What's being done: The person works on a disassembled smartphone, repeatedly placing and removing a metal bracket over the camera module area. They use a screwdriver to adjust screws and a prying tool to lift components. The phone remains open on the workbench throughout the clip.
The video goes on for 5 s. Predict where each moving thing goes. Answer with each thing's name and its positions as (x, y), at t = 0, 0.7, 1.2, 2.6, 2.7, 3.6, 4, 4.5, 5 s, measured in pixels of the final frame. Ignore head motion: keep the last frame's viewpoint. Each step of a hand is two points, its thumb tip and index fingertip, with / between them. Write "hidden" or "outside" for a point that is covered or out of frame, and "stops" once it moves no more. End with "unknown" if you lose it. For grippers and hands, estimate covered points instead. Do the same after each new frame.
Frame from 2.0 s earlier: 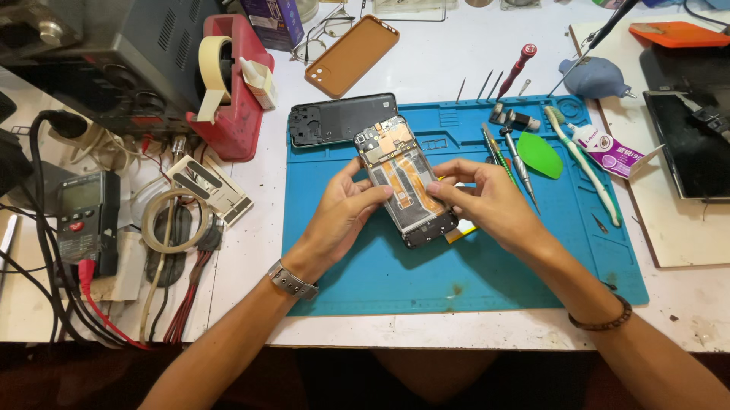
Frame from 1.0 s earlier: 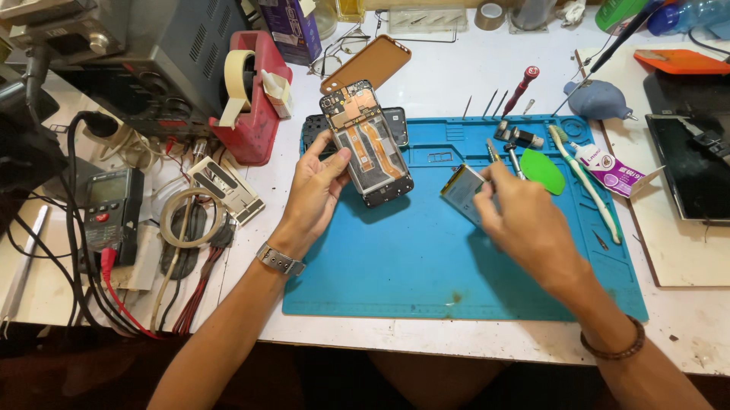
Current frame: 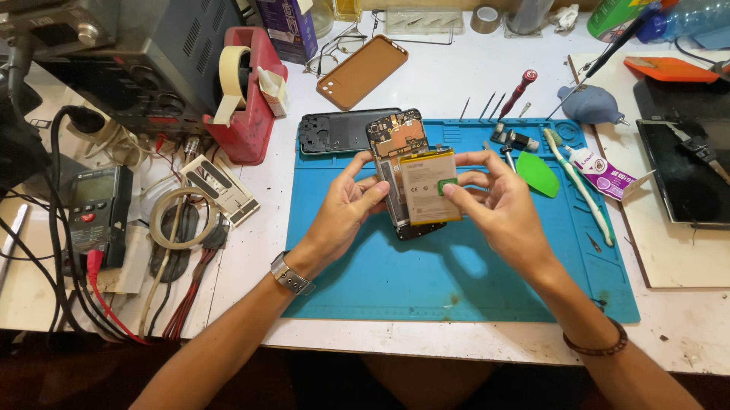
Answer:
open smartphone body: (405, 171) (411, 177) (405, 175) (415, 174) (412, 176) (419, 187) (417, 202) (418, 227) (423, 231)
yellow-edged phone battery: (430, 188) (412, 194) (409, 189) (417, 187) (415, 190) (423, 204) (419, 218) (410, 242) (420, 246)
left hand: (390, 182)/(389, 150) (395, 184)/(395, 155) (388, 184)/(384, 155) (388, 189)/(391, 153) (401, 191)/(394, 155) (408, 197)/(399, 168) (404, 193)/(405, 159) (407, 198)/(418, 193) (400, 190)/(415, 198)
right hand: (447, 187)/(450, 159) (426, 191)/(434, 168) (439, 188)/(428, 160) (437, 189)/(435, 178) (432, 189)/(430, 178) (440, 166)/(425, 175) (431, 183)/(429, 191) stops

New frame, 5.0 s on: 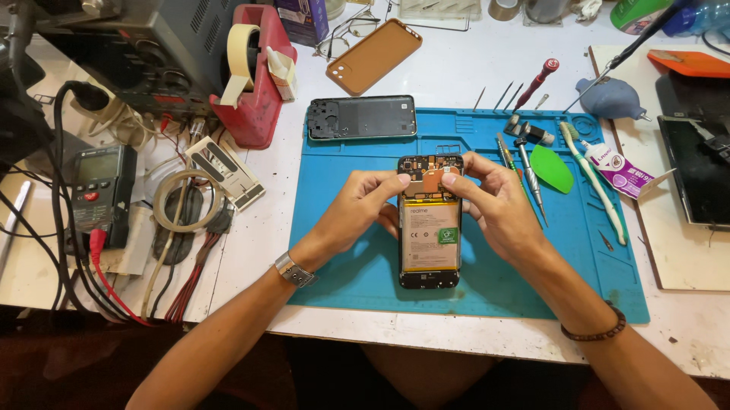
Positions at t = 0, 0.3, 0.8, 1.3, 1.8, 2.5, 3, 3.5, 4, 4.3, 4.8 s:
open smartphone body: (430, 222) (427, 221) (417, 216) (418, 217) (419, 214) (422, 214) (418, 212) (414, 215) stops
yellow-edged phone battery: (431, 236) (428, 235) (418, 229) (419, 230) (420, 229) (422, 230) (419, 225) stops
black motherboard cover bracket: (327, 118) (327, 118) (327, 118) (327, 118) (327, 118) (327, 118) (327, 118) (327, 118) (327, 118) (321, 120) (364, 60)
left hand: (409, 178)/(424, 188) (423, 188)/(430, 183) (415, 183)/(422, 173) (415, 183)/(421, 177) (412, 183)/(420, 171) (421, 185)/(430, 166) (415, 180)/(422, 165) (411, 179)/(417, 170) (405, 181)/(406, 188) stops
right hand: (443, 176)/(442, 177) (442, 177)/(444, 178) (430, 187)/(423, 176) (427, 186)/(424, 177) (443, 183)/(431, 173) (431, 189)/(440, 181) (439, 175)/(428, 173) (427, 187)/(430, 184) (337, 110)/(308, 103) (329, 110)/(293, 107) (364, 67)/(361, 62)

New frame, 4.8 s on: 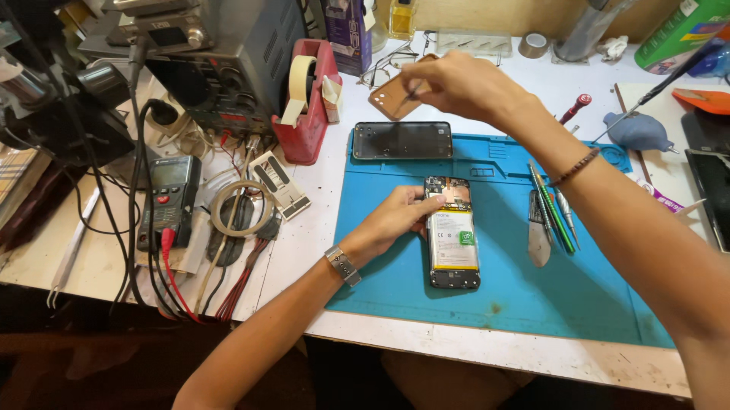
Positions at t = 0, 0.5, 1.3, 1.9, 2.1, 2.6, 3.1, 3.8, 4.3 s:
black motherboard cover bracket: (415, 90) (520, 155) (472, 198) (555, 131) (554, 132) (509, 153) (455, 189) stops
left hand: (445, 198)/(446, 207) (453, 197)/(457, 198) (458, 202)/(457, 188) (432, 186)/(439, 203) (435, 184)/(441, 201) (434, 183)/(439, 195) (424, 176)/(430, 175) (427, 176)/(439, 175) (433, 174)/(450, 181)
right hand: (415, 96)/(413, 92) (518, 154)/(518, 143) (482, 215)/(483, 180) (560, 159)/(572, 124) (559, 160)/(570, 125) (518, 182)/(522, 151) (478, 205)/(469, 182) (477, 207)/(465, 193) (482, 210)/(462, 195)

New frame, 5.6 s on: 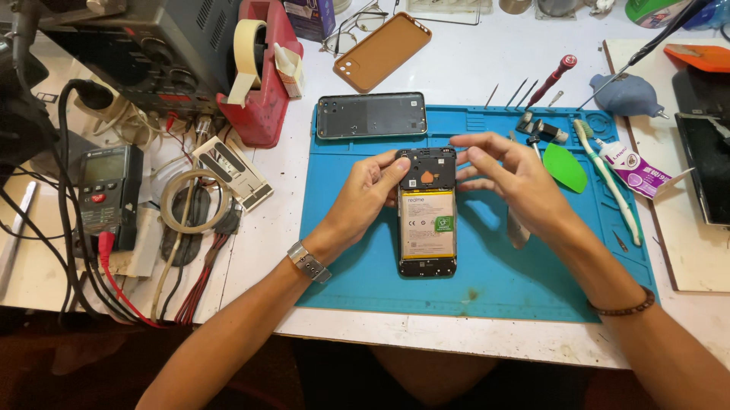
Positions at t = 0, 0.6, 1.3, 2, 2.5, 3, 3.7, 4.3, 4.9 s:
open smartphone body: (427, 213) (432, 214) (434, 213) (442, 217) (440, 216) (431, 220) (436, 234) (424, 238) (426, 239)
yellow-edged phone battery: (428, 224) (434, 227) (435, 228) (441, 232) (440, 231) (431, 234) (434, 248) (420, 250) (422, 252)
black motherboard cover bracket: (428, 170) (434, 170) (437, 172) (446, 179) (442, 177) (431, 169) (440, 187) stops
left hand: (409, 161)/(422, 152) (413, 162)/(432, 153) (416, 164)/(437, 154) (422, 171)/(445, 163) (432, 178)/(446, 163) (416, 168)/(428, 155) (433, 180)/(446, 169) (423, 178)/(438, 171) (428, 182)/(441, 175)
right hand: (470, 152)/(453, 140) (458, 161)/(456, 162) (462, 159)/(459, 164) (461, 159)/(454, 159) (458, 157)/(454, 163) (474, 166)/(465, 182) (462, 184)/(466, 207) (460, 175)/(469, 215) (461, 182)/(483, 215)

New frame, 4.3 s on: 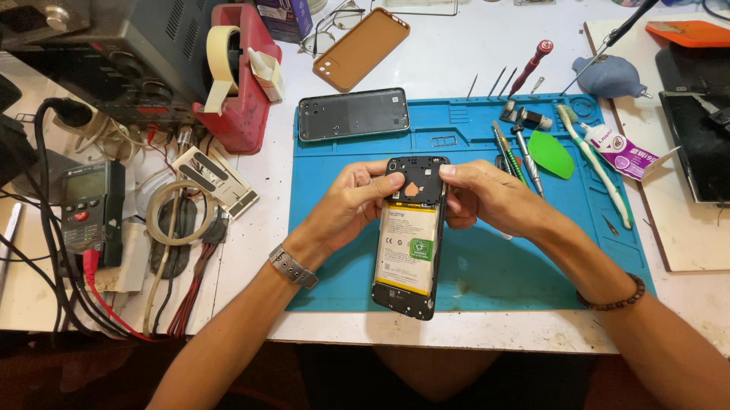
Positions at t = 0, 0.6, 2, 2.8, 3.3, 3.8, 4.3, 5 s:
left hand: (405, 177)/(421, 168) (409, 181)/(423, 172) (411, 183)/(420, 173) (403, 174)/(414, 161) (401, 172)/(413, 155) (400, 175)/(411, 161) stops
right hand: (442, 171)/(454, 211) (444, 178)/(468, 210) (445, 174)/(463, 207) (437, 180)/(448, 214) (432, 185)/(440, 211) (433, 196)/(436, 215) (428, 194)/(431, 209) (456, 193)/(443, 216)

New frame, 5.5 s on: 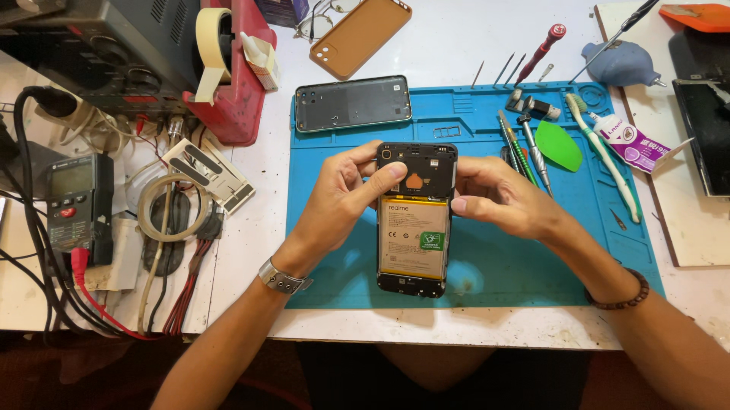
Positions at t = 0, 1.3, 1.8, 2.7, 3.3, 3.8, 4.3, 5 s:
open smartphone body: (415, 220) (414, 206) (412, 204) (410, 200) (411, 200) (411, 200) (412, 200) (409, 193)
yellow-edged phone battery: (413, 238) (416, 218) (415, 218) (414, 216) (416, 216) (414, 216) (415, 216) (413, 207)
black motherboard cover bracket: (417, 171) (416, 158) (461, 144) (456, 133) stops
left hand: (403, 164)/(414, 147) (415, 189)/(414, 150) (402, 161)/(402, 156) (403, 161)/(410, 143) (403, 161)/(409, 142) (400, 159)/(406, 138) (401, 161)/(406, 138) (395, 155)/(398, 130)
right hand: (444, 199)/(450, 206) (444, 174)/(449, 136) (464, 150)/(482, 109) (445, 181)/(435, 170) (442, 181)/(436, 168) (441, 180)/(435, 169) (444, 171)/(435, 171) (447, 173)/(433, 160)

